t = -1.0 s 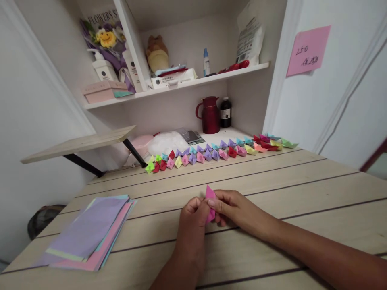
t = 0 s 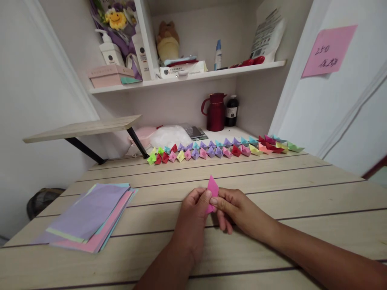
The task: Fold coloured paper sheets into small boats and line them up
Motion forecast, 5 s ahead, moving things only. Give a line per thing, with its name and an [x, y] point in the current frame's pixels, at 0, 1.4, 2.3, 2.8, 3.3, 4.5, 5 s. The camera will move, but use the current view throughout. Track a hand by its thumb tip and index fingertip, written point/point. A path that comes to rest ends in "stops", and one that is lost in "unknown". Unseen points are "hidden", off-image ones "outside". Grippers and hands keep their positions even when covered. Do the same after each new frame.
magenta paper boat: [212, 194] [213, 202] [219, 204] [221, 202] [226, 209] [225, 205] [228, 207]
left hand: [212, 188]/[214, 199] [212, 213]/[210, 197] [217, 217]/[218, 216] [212, 219]/[216, 215] [215, 223]/[226, 203] [218, 217]/[223, 218] [218, 215]/[225, 218]
right hand: [209, 200]/[213, 211] [226, 203]/[221, 199] [229, 197]/[224, 204] [234, 197]/[220, 189] [233, 195]/[220, 186] [227, 192]/[220, 188] [232, 214]/[224, 206]

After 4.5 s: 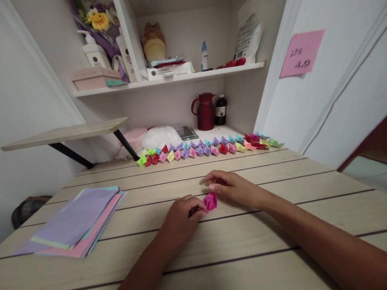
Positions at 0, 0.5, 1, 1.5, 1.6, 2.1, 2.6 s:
magenta paper boat: [210, 201] [212, 204] [210, 203] [214, 209] [214, 208] [208, 203] [208, 204]
right hand: [210, 189]/[205, 186] [215, 210]/[208, 202] [212, 208]/[208, 207] [212, 204]/[211, 208] [211, 204]/[211, 208] [221, 199]/[212, 193] [220, 202]/[220, 201]

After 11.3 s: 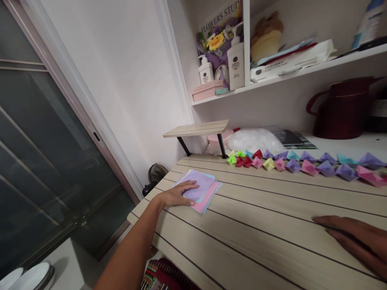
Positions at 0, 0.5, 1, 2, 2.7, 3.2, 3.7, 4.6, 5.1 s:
lavender paper sheet: [197, 184] [198, 183] [197, 180] [357, 233] [324, 218] [371, 210] [364, 222] [332, 210] [334, 204]
left hand: [195, 208]/[200, 187] [191, 204]/[200, 189] [192, 187]/[195, 185] [339, 202]/[334, 200] [330, 196]/[335, 196] [363, 232]/[367, 195] [371, 227]/[323, 191] [326, 201]/[306, 188] [324, 197]/[301, 184]

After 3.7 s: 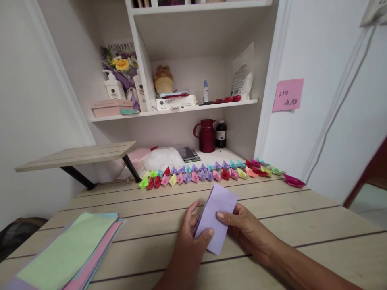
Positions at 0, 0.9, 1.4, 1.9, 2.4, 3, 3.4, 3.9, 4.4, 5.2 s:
lavender paper sheet: [216, 218] [205, 216] [205, 210] [209, 226] [216, 227] [214, 226] [217, 225] [215, 225] [214, 227] [209, 234]
left hand: [213, 228]/[197, 203] [195, 215]/[188, 204] [193, 213]/[186, 202] [188, 218]/[189, 206] [206, 243]/[225, 244] [209, 243]/[223, 230] [208, 244]/[224, 239] [208, 247]/[225, 242] [209, 243]/[224, 239] [205, 222]/[205, 227]
right hand: [219, 214]/[212, 204] [222, 217]/[223, 207] [224, 206]/[224, 183] [227, 220]/[220, 228] [234, 229]/[227, 230] [220, 223]/[221, 220] [226, 213]/[226, 205] [227, 222]/[231, 216] [224, 225]/[219, 209] [216, 215]/[210, 205]

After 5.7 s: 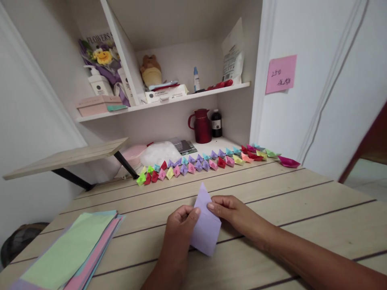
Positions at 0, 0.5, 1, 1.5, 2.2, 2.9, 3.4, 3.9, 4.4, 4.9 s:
lavender paper sheet: [205, 222] [215, 226] [202, 218] [203, 215] [205, 220] [209, 221] [207, 201] [212, 214] [218, 216] [213, 216]
left hand: [201, 209]/[199, 218] [209, 213]/[205, 222] [198, 206]/[195, 215] [199, 207]/[196, 217] [200, 209]/[195, 204] [199, 208]/[199, 214] [171, 204]/[178, 196] [197, 229]/[210, 214] [211, 239]/[221, 224] [201, 248]/[217, 225]
right hand: [209, 209]/[211, 218] [215, 193]/[208, 204] [206, 211]/[210, 214] [208, 208]/[211, 211] [206, 211]/[212, 215] [205, 210]/[210, 212] [220, 196]/[219, 202] [225, 217]/[210, 217] [232, 220]/[219, 223] [218, 211]/[217, 211]

